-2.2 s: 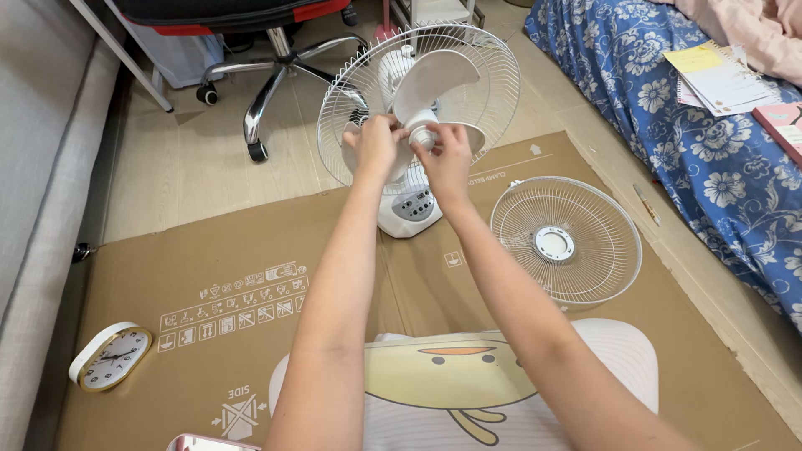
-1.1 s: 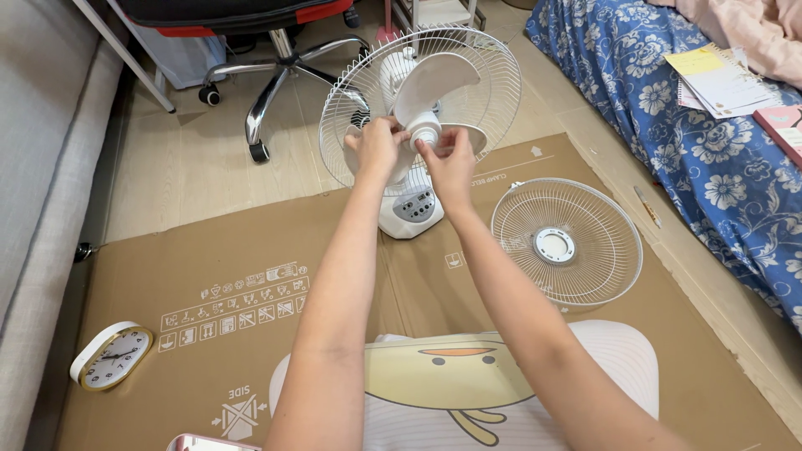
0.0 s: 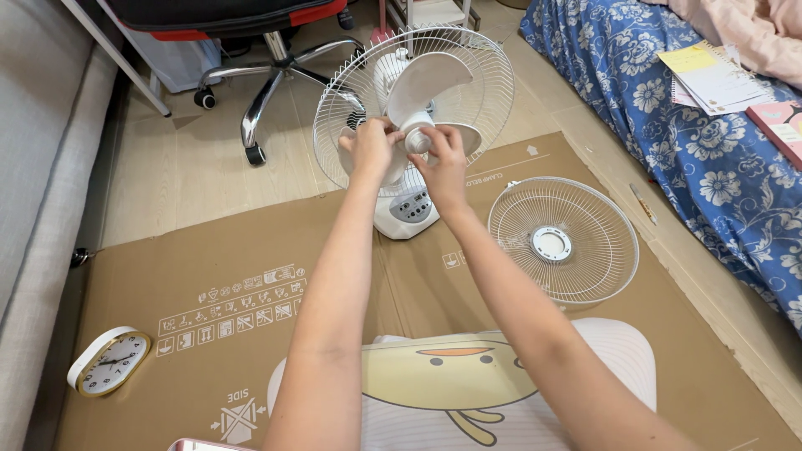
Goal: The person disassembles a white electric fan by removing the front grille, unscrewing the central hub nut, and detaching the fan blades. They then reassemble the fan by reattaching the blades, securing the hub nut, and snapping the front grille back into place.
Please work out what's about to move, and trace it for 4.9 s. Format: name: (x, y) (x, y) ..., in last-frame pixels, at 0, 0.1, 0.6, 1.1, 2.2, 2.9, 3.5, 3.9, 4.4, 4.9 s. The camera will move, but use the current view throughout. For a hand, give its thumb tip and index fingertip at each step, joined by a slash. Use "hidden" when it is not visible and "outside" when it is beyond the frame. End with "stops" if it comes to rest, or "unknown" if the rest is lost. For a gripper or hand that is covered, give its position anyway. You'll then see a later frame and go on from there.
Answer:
white plastic hub nut: (417, 140) (419, 137) (419, 137) (417, 137) (419, 138) (420, 139) (421, 139) (418, 140) (420, 140) (447, 278)
right hand: (410, 157)/(422, 130) (413, 149)/(435, 135) (410, 148)/(426, 140) (415, 155)/(417, 135) (419, 142)/(428, 148) (411, 146)/(431, 138) (414, 143)/(429, 145) (425, 136)/(414, 144) (422, 140)/(441, 141) (433, 184)/(439, 181)

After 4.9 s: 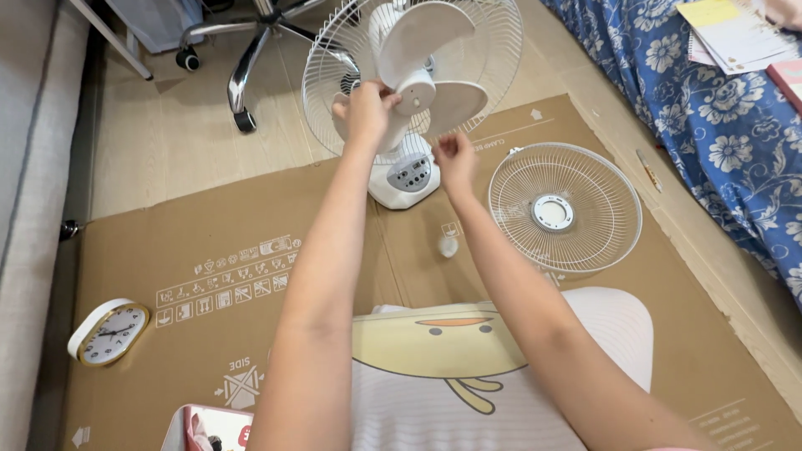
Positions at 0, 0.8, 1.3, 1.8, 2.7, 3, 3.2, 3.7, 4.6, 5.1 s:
white plastic hub nut: (447, 246) hidden hidden hidden (553, 279) (557, 281) (565, 277) (574, 190) (432, 114) (414, 101)
left hand: (398, 96)/(394, 92) (427, 146)/(404, 131) (511, 181)/(494, 170) (556, 263)/(542, 257) (558, 278)/(561, 271) (555, 286)/(557, 276) (559, 284)/(563, 276) (565, 208)/(567, 183) (425, 129)/(424, 109) (400, 93)/(371, 67)
right hand: (434, 148)/(441, 144) (472, 174)/(474, 171) (542, 171)/(546, 167) (608, 248)/(607, 242) (571, 285)/(561, 276) (561, 286)/(555, 277) (569, 289)/(568, 280) (575, 208)/(589, 182) (431, 126)/(442, 100) (410, 113)/(419, 96)

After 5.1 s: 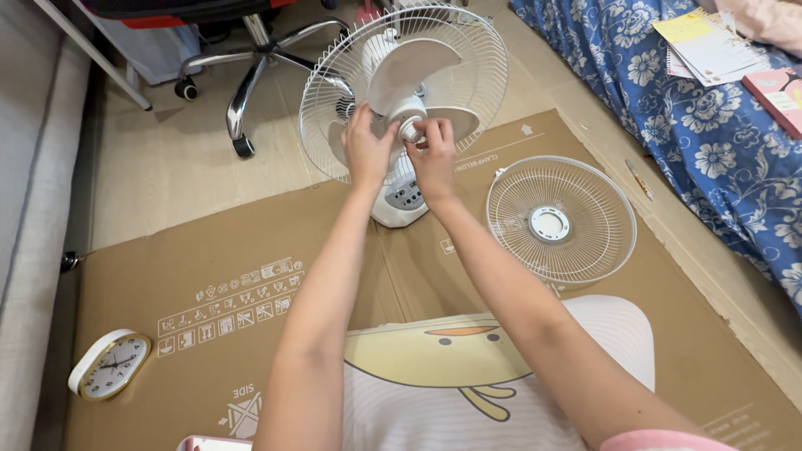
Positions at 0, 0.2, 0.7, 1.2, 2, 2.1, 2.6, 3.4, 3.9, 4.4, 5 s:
left hand: (396, 122)/(368, 100) (400, 116)/(383, 94) (402, 111)/(390, 102) (403, 111)/(386, 105) (401, 113)/(388, 96) (401, 114)/(390, 92) (399, 111)/(386, 97) (399, 112)/(390, 92) (398, 111)/(388, 96) (396, 110)/(382, 96) (396, 111)/(380, 98)
right hand: (407, 140)/(415, 124) (406, 142)/(409, 123) (405, 140)/(410, 122) (408, 141)/(410, 124) (400, 131)/(421, 120) (398, 128)/(420, 127) (415, 115)/(408, 123) (403, 133)/(418, 126) (421, 120)/(405, 124) (401, 136)/(415, 118) (405, 124)/(414, 128)

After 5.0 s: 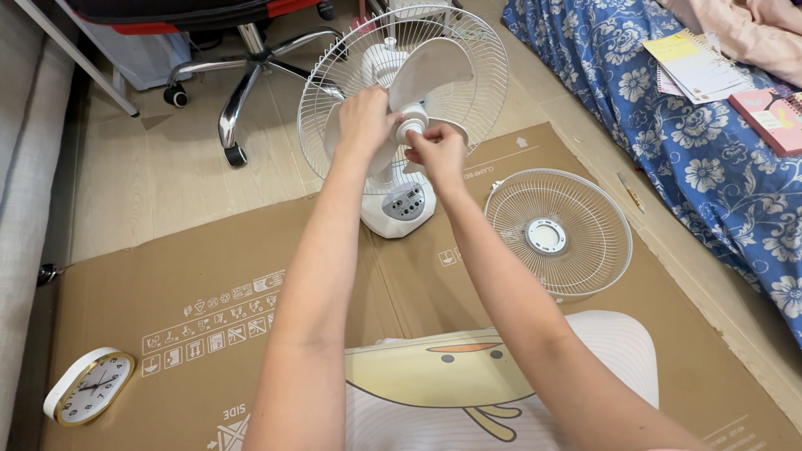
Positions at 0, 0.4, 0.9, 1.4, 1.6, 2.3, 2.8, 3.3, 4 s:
right hand: (410, 133)/(419, 138) (423, 129)/(413, 136) (406, 138)/(423, 135) (418, 149)/(409, 131) (408, 148)/(410, 133) (414, 138)/(427, 136) (421, 130)/(424, 134) (414, 149)/(409, 130) (415, 140)/(424, 142)

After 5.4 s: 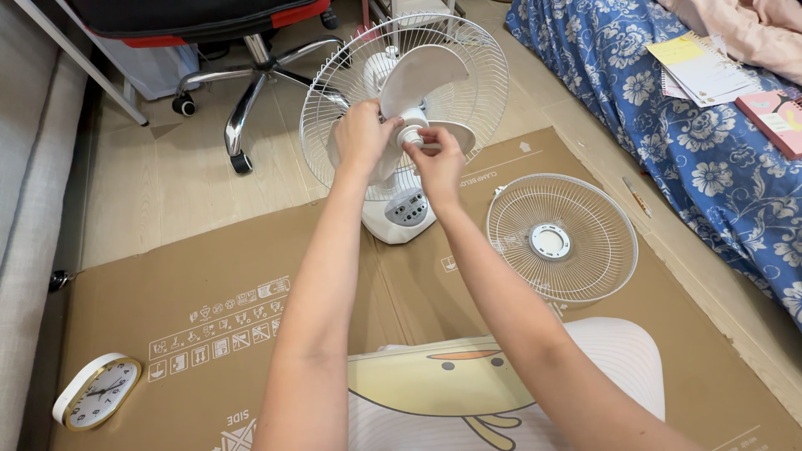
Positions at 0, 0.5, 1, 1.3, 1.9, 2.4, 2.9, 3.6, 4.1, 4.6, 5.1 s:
right hand: (408, 148)/(419, 136) (409, 148)/(423, 138) (407, 157)/(407, 138) (407, 152)/(427, 136) (415, 156)/(411, 136) (408, 157)/(411, 133) (423, 141)/(419, 145) (411, 153)/(404, 130) (412, 141)/(428, 137) (414, 156)/(410, 138) (411, 155)/(420, 133)

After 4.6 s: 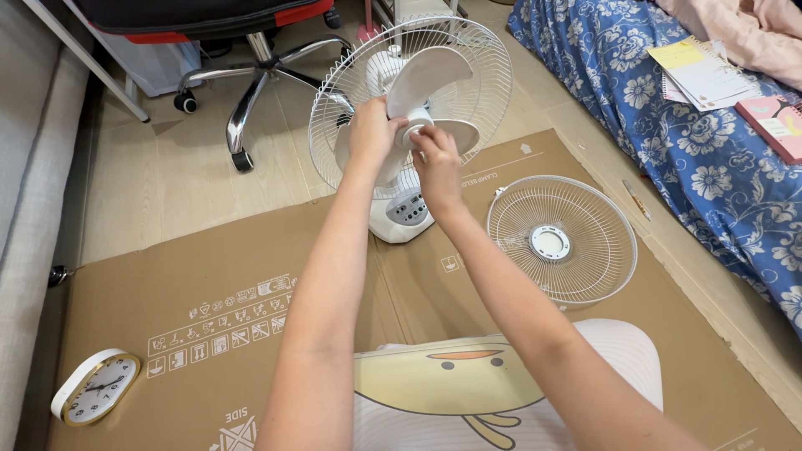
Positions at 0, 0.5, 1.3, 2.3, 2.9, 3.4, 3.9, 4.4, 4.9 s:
right hand: (416, 154)/(413, 137) (413, 154)/(422, 132) (419, 155)/(410, 130) (425, 132)/(419, 138) (407, 152)/(431, 138) (413, 140)/(424, 156) (430, 133)/(408, 148) (424, 130)/(426, 141) (409, 145)/(426, 141)

